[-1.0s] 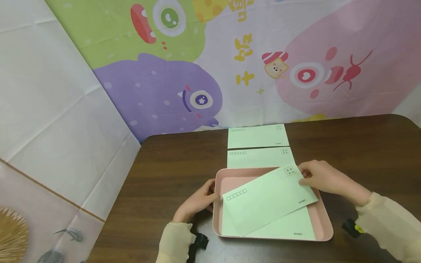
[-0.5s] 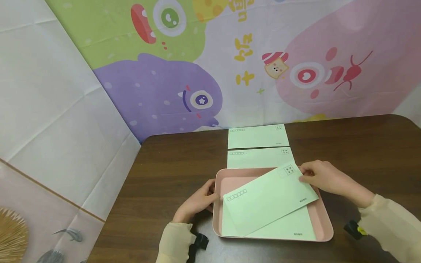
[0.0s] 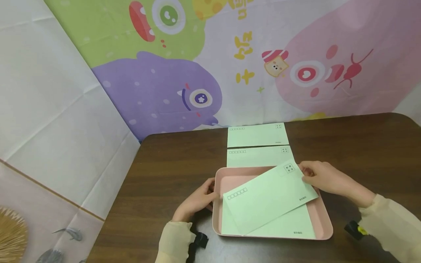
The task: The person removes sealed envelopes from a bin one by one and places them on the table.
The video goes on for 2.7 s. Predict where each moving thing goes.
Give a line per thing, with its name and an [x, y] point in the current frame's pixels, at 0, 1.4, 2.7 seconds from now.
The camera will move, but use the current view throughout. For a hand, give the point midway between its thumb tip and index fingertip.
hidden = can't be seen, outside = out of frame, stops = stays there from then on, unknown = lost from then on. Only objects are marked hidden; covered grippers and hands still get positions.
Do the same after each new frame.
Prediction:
pale green envelope: [269, 197] [277, 183] [289, 162]
right hand: [293, 174] [301, 166] [318, 153]

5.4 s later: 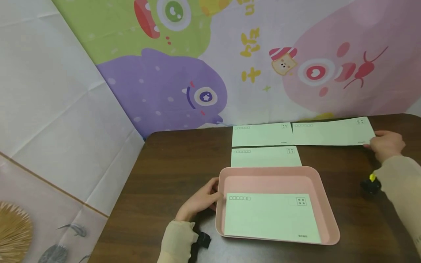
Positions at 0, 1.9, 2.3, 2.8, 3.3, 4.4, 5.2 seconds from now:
right hand: [366, 137] [361, 128] [355, 129] [337, 138] [316, 156] [293, 205] [295, 203]

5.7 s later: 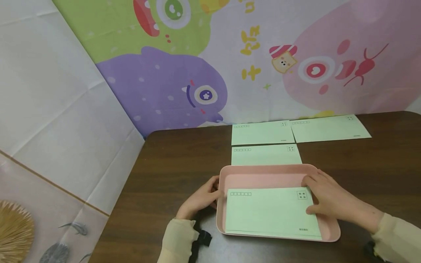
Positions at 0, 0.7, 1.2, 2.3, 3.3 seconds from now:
pale green envelope: [272, 211] [272, 206] [272, 202] [273, 196] [278, 187]
right hand: [298, 197] [299, 185] [300, 179] [306, 178] [311, 172]

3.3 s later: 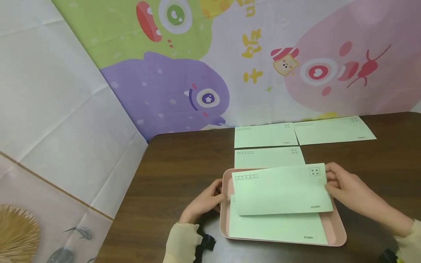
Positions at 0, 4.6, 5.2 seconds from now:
pale green envelope: [282, 190] [348, 156] [347, 155]
right hand: [315, 174] [380, 150] [377, 149]

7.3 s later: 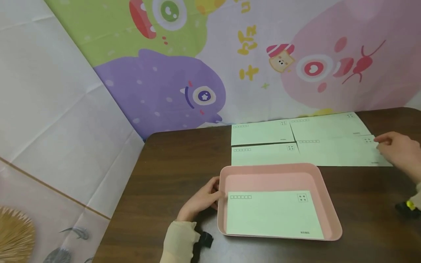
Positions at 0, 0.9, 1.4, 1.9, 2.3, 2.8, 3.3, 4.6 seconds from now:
pale green envelope: [273, 214] [273, 214] [273, 214] [273, 214] [273, 214] [273, 213] [272, 210] [271, 199]
right hand: [369, 142] [314, 159] [293, 178] [291, 201] [292, 204] [295, 206] [294, 199] [298, 184]

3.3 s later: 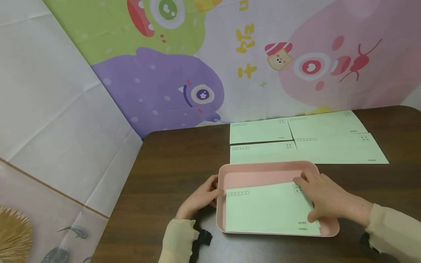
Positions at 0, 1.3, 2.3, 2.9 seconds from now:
pale green envelope: [270, 207] [269, 197] [277, 180] [299, 172]
right hand: [292, 197] [296, 182] [306, 170] [327, 162]

